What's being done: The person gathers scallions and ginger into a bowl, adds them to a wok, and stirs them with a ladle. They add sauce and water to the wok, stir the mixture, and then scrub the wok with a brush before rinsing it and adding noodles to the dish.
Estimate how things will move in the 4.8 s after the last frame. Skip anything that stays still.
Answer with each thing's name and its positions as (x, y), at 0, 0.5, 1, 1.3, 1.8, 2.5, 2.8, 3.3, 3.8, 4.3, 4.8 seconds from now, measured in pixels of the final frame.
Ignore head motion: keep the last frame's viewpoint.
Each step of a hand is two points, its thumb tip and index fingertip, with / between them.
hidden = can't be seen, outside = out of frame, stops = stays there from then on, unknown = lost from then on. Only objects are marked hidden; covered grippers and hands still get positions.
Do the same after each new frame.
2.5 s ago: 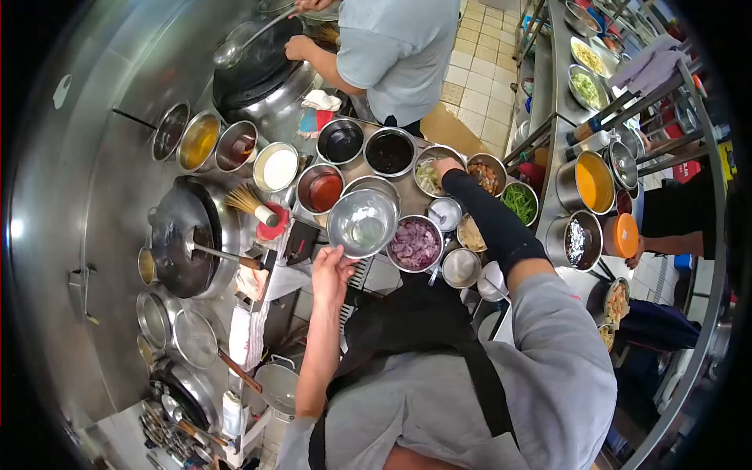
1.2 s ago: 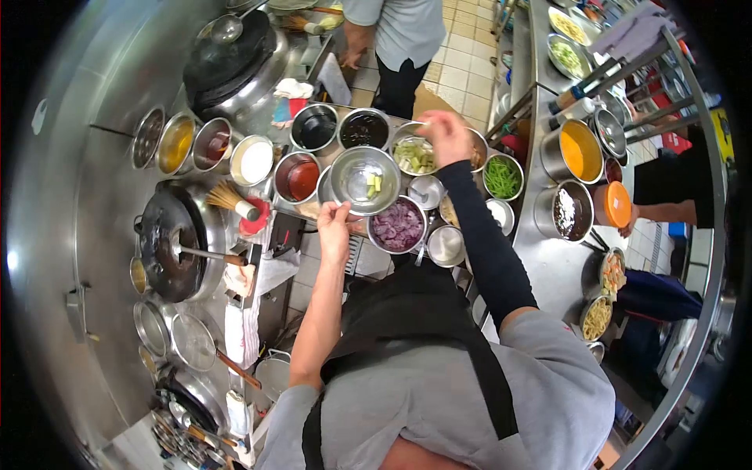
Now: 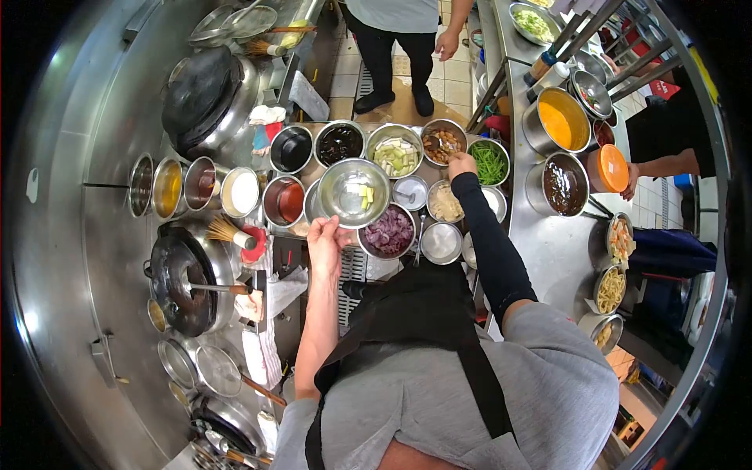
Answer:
small steel mixing bowl: (354, 193) (382, 153) (326, 167) (191, 286) (160, 346) (170, 323) (425, 329) (547, 306) (547, 306) hidden hidden
long steel ladle: (211, 288) (211, 288) (211, 288) (211, 288) (199, 288) (208, 287) (212, 287) (212, 287) (212, 287) (202, 289) (186, 296)
handful of scallion pieces: (365, 196) (383, 158) (358, 156) (226, 244) (192, 322) (194, 306) stops
left hand: (335, 217)/(332, 222) (366, 170)/(364, 176) (317, 196)/(316, 200) (216, 302)/(218, 305) (178, 344)/(172, 342) (189, 333)/(192, 337) (393, 326)/(388, 323) (470, 299)/(484, 305) (259, 337)/(280, 327) (236, 311)/(229, 314) (220, 319)/(227, 318)
right hand: (450, 159)/(449, 155) (465, 168)/(456, 165) (447, 168)/(458, 155) (292, 244)/(293, 234) (217, 307)/(212, 299) (232, 332)/(223, 323) (346, 362)/(337, 349) (441, 356)/(443, 340) (284, 324)/(277, 315) (225, 299)/(223, 295) (200, 305)/(203, 304)

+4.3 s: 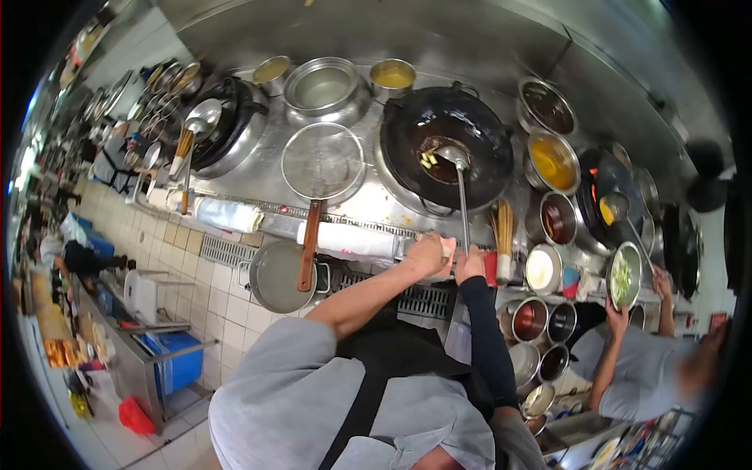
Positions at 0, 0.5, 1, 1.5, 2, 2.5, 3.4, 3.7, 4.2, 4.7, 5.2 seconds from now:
long steel ladle: (463, 202) (459, 177) (450, 177) (451, 186) (460, 194) (467, 186) (471, 189) (463, 179) (467, 188) (481, 198) (489, 202)
small white cloth: (447, 249) (441, 249) (388, 246) (348, 235) (354, 247) (380, 254) (392, 251) (393, 252) (396, 254) (404, 252) (404, 249)
handful of scallion pieces: (428, 159) (427, 163) (434, 174) (453, 168) (445, 168) (425, 149) (434, 152) (413, 145) (439, 135) (452, 154) (453, 154)
left hand: (444, 259)/(433, 239) (449, 252)/(437, 245) (406, 246)/(403, 246) (357, 241)/(341, 232) (360, 253)/(345, 241) (394, 265)/(388, 239) (408, 262)/(407, 232) (409, 265)/(409, 235) (415, 269)/(414, 241) (423, 268)/(422, 239) (423, 264)/(421, 236)
right hand: (462, 252)/(466, 249) (462, 218)/(461, 219) (453, 222)/(452, 217) (457, 233)/(459, 226) (461, 234)/(462, 237) (455, 232)/(455, 232) (453, 235)/(463, 230) (455, 215)/(455, 215) (459, 238)/(471, 228) (471, 255)/(481, 242) (479, 252)/(481, 242)

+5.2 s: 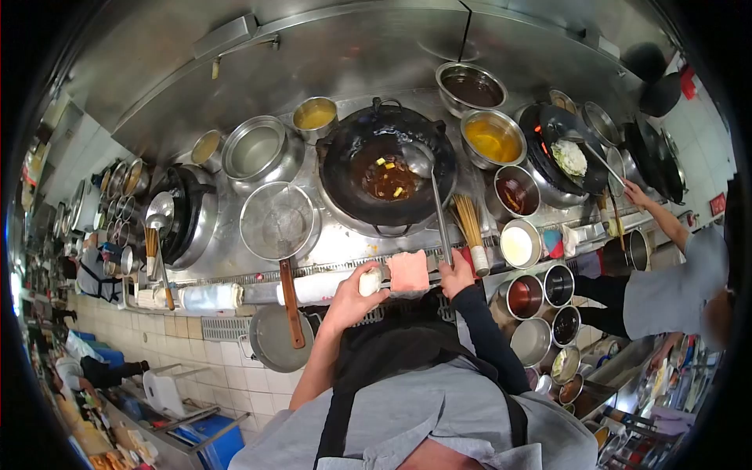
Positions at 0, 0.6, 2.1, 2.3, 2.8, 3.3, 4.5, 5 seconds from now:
long steel ladle: (438, 206) (502, 166) (414, 196) (400, 190) (413, 192) (418, 217) (425, 203) (404, 215)
small white cloth: (370, 282) (311, 285) stops
handful of scallion pieces: (389, 173) (390, 173) (368, 187) (355, 177) (353, 164) (376, 179) (376, 146) (368, 162)
left hand: (388, 293)/(378, 267) (314, 274)/(317, 275) stops
right hand: (442, 259)/(442, 248) (497, 202)/(498, 205) (409, 244)/(409, 244) (419, 223)/(415, 225) (422, 250)/(431, 233) (428, 279)/(439, 262) (424, 255)/(433, 240) (408, 255)/(406, 257)

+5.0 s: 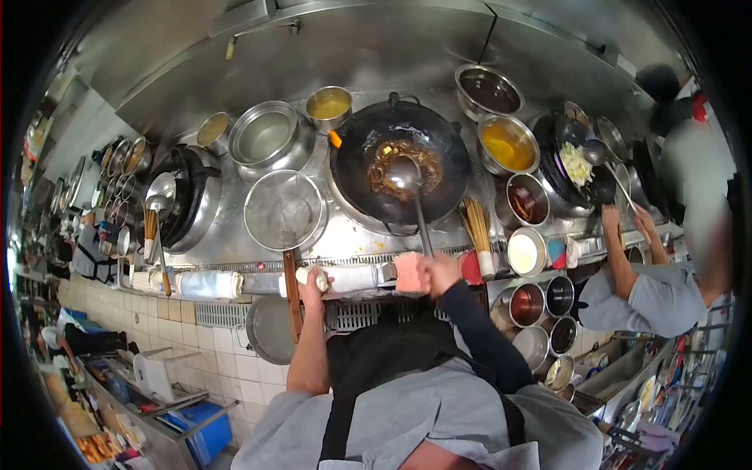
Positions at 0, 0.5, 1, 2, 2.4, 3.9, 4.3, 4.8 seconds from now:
long steel ladle: (419, 216) (413, 196) (422, 187) (420, 209) (424, 208) (467, 231) (480, 249) (490, 287)
black wok: (399, 162) (399, 162) (399, 162) (399, 162) (399, 162) (401, 163) (398, 162) (386, 170)
small white cloth: (313, 278) (314, 276) (314, 276) (367, 297) (367, 287) (384, 229) (383, 226) (345, 235)
handful of scallion pieces: (387, 159) (424, 157) (417, 156) (404, 153) (437, 150) (423, 183) (408, 194) (408, 199)
left hand: (315, 267)/(320, 270) (317, 266)/(322, 270) (317, 266)/(323, 271) (378, 291)/(376, 291) (373, 278)/(372, 277) (393, 221)/(392, 225) (392, 221)/(391, 224) (353, 235)/(352, 232)
right hand: (420, 257)/(418, 259) (428, 223)/(429, 225) (416, 232)/(417, 230) (425, 241)/(423, 243) (420, 247)/(422, 250) (468, 287)/(482, 264) (474, 309)/(468, 299) (478, 343)/(476, 333)

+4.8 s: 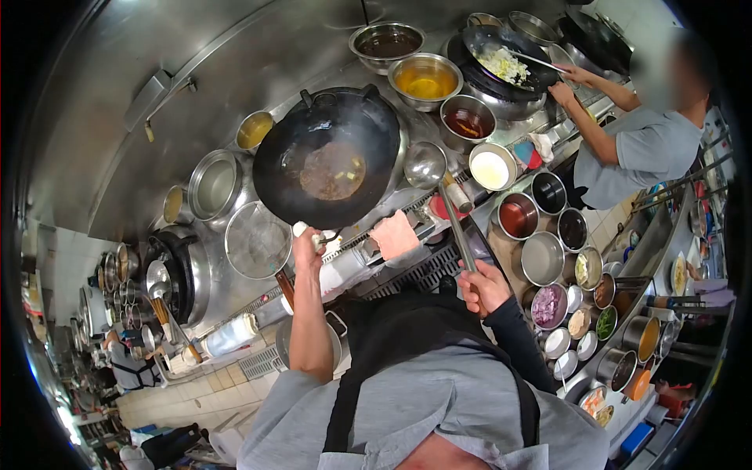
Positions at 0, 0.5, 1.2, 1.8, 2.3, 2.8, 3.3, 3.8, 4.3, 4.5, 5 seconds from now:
long steel ladle: (451, 214) (445, 217) (443, 216) (446, 218) (441, 218) (443, 219) (446, 214) (427, 200) (473, 295) (512, 374) outside
black wok: (327, 160) (326, 173) (326, 156) (327, 125) (328, 101) (314, 131) (318, 169) (332, 145) (341, 148) stops
small white cloth: (308, 234) (293, 248) (275, 218) (259, 174) (248, 147) (240, 181) (284, 242) (352, 207) (379, 282) (388, 307) (495, 393)
handful of scallion pieces: (347, 174) (377, 190) (399, 176) hidden hidden hidden (416, 170) (388, 151) (457, 240) (512, 318) (577, 436)
left hand: (315, 230)/(313, 228) (301, 246)/(299, 245) (287, 222)/(282, 216) (273, 183)/(268, 172) (265, 157)/(253, 138) (251, 181)/(248, 178) (288, 234)/(284, 234) (352, 198)/(355, 202) (412, 304)/(410, 294) (403, 313)/(398, 307) (488, 402)/(494, 387)
right hand: (466, 274)/(462, 265) (460, 265)/(456, 260) (458, 255)/(453, 253) (463, 250)/(451, 250) (462, 251)/(452, 252) (467, 255)/(455, 256) (473, 255)/(458, 253) (454, 254)/(439, 248) (472, 330)/(467, 335) (500, 409)/(493, 406) outside

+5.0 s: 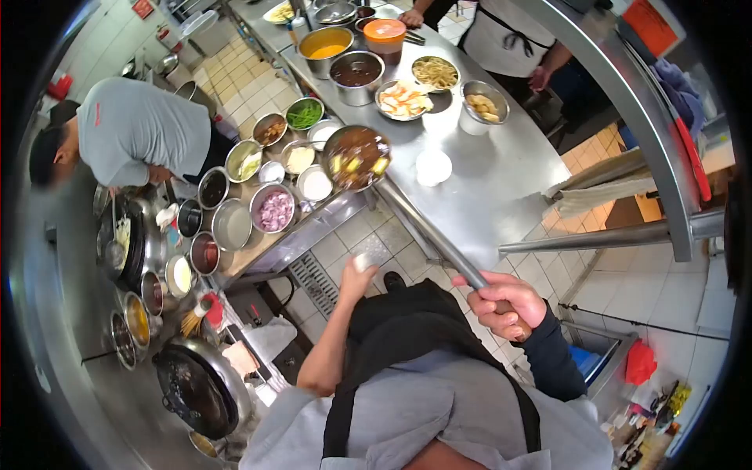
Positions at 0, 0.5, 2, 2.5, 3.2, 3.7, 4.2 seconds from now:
long steel ladle: (417, 220) (486, 176) (472, 155) (451, 164) (457, 174) (428, 185) (152, 356)
small white cloth: (365, 258) (437, 182) (305, 299) (308, 306) (312, 316) (284, 345) (206, 399)
handful of scallion pieces: (356, 164) (448, 122) (435, 115) (423, 128) (423, 128) hidden hidden
left hand: (374, 267)/(360, 259) (439, 193)/(431, 177) (314, 301)/(311, 305) (317, 310)/(314, 313) (321, 318)/(312, 321) (292, 343)/(285, 347) (207, 394)/(202, 404)
right hand: (487, 291)/(461, 282) (520, 231)/(500, 225) (476, 212)/(473, 204) (449, 240)/(461, 220) (454, 240)/(457, 226) (428, 261)/(430, 263) (217, 374)/(217, 372)

